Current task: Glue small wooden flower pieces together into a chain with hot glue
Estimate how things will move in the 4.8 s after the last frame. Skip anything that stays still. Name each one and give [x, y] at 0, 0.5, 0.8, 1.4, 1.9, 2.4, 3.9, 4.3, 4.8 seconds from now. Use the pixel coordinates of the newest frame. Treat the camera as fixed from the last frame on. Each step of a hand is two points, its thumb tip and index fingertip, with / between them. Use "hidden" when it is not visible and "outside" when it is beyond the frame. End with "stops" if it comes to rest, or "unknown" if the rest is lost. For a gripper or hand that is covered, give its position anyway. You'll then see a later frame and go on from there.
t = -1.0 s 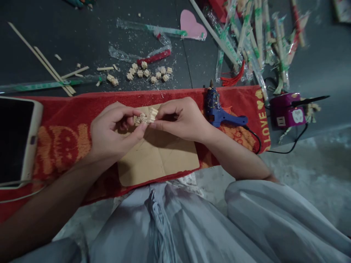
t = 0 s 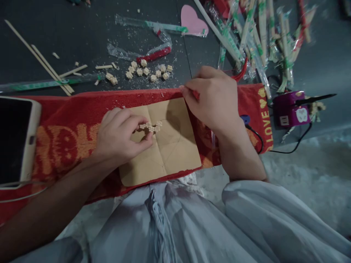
right hand: [181, 88]/[182, 96] [163, 125]/[160, 122] [161, 124]/[157, 123] [161, 124]/[156, 122] [160, 126]/[156, 119] [159, 124]/[157, 121] [160, 121]/[156, 122] [162, 121]/[155, 117] [160, 122]/[154, 120]

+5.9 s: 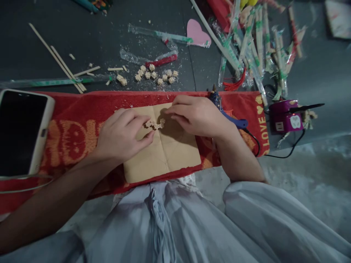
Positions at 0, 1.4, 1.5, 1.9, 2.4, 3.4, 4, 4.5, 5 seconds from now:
small wooden flower piece: [138, 77] [138, 77] [138, 77] hidden hidden hidden [152, 99] [153, 101] [122, 74]
left hand: [150, 128]/[149, 121] [154, 131]/[153, 135] [154, 131]/[154, 134] [155, 130]/[154, 133] [137, 123]/[142, 126] [154, 103]/[150, 107] [158, 98]/[151, 107] [163, 101]/[151, 112] [125, 70]/[127, 75]
right hand: [172, 114]/[162, 115] [162, 77]/[155, 79] [154, 72]/[146, 73] [142, 71]/[136, 79] [162, 80]/[154, 77] [162, 102]/[151, 105] [165, 95]/[158, 100] [162, 99]/[153, 101] [179, 94]/[170, 99]

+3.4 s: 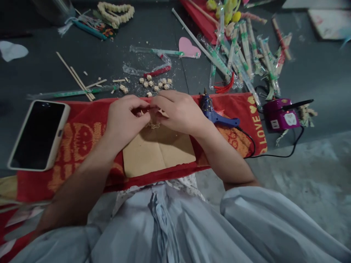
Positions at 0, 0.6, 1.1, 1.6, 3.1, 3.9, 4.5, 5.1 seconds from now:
small wooden flower piece: hidden [150, 104] [151, 105] [124, 84] [153, 105] [158, 108] [156, 107] [156, 105]
left hand: [151, 106]/[148, 110] [154, 102]/[148, 110] [157, 104]/[147, 114] [126, 81]/[127, 84] [157, 107]/[150, 108] [146, 103]/[148, 103] [154, 107]/[156, 108] [163, 106]/[155, 106]
right hand: [158, 106]/[149, 109] [160, 99]/[155, 104] [158, 103]/[151, 106] [174, 98]/[167, 104] [155, 104]/[146, 102] [161, 108]/[152, 108] [156, 111]/[145, 108] [156, 108]/[152, 105]

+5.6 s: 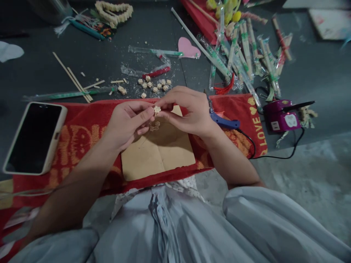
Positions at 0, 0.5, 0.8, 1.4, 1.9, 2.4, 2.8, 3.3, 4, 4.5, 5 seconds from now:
small wooden flower piece: [157, 110] [160, 111] [166, 119] [165, 124] stops
left hand: [165, 110]/[154, 115] [162, 111]/[154, 108] [137, 118]/[146, 107] [153, 134]/[153, 123] [157, 134]/[156, 125] [158, 132]/[155, 126] [158, 130]/[154, 129] [158, 127]/[155, 128] [158, 127]/[157, 126] [158, 128]/[160, 128] [157, 128]/[161, 128]
right hand: [157, 110]/[152, 108] [160, 111]/[157, 112] [173, 117]/[167, 120] [170, 121]/[166, 126] [169, 124]/[165, 127] [168, 125]/[164, 127] stops

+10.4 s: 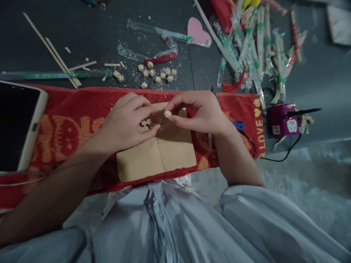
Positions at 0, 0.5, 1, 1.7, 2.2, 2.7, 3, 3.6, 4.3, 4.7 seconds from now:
chain of glued wooden flowers: [147, 123] [156, 127] stops
small wooden flower piece: [168, 114] [165, 118] [161, 116] [162, 118] [160, 118] [159, 119] [159, 119] [159, 116] [147, 103] [151, 107]
blue hot glue gun: [233, 123] [233, 123] [233, 123] [233, 123] [233, 123] [233, 123] [218, 118] [277, 98] hidden hidden
left hand: [157, 123]/[160, 120] [160, 118]/[167, 112] [166, 120]/[161, 119] [172, 125]/[160, 119] [172, 125]/[157, 116] [167, 126]/[155, 117] [166, 125]/[156, 116] [165, 123]/[155, 115] [159, 107]/[145, 97] [160, 114]/[146, 101]
right hand: [164, 117]/[161, 116] [164, 124]/[161, 120] [160, 128]/[159, 122] [161, 125]/[154, 114] [165, 113]/[161, 104] [218, 119]/[216, 106] [218, 123]/[217, 113] [232, 104]/[231, 100] [211, 124]/[204, 125] [205, 131]/[195, 134]

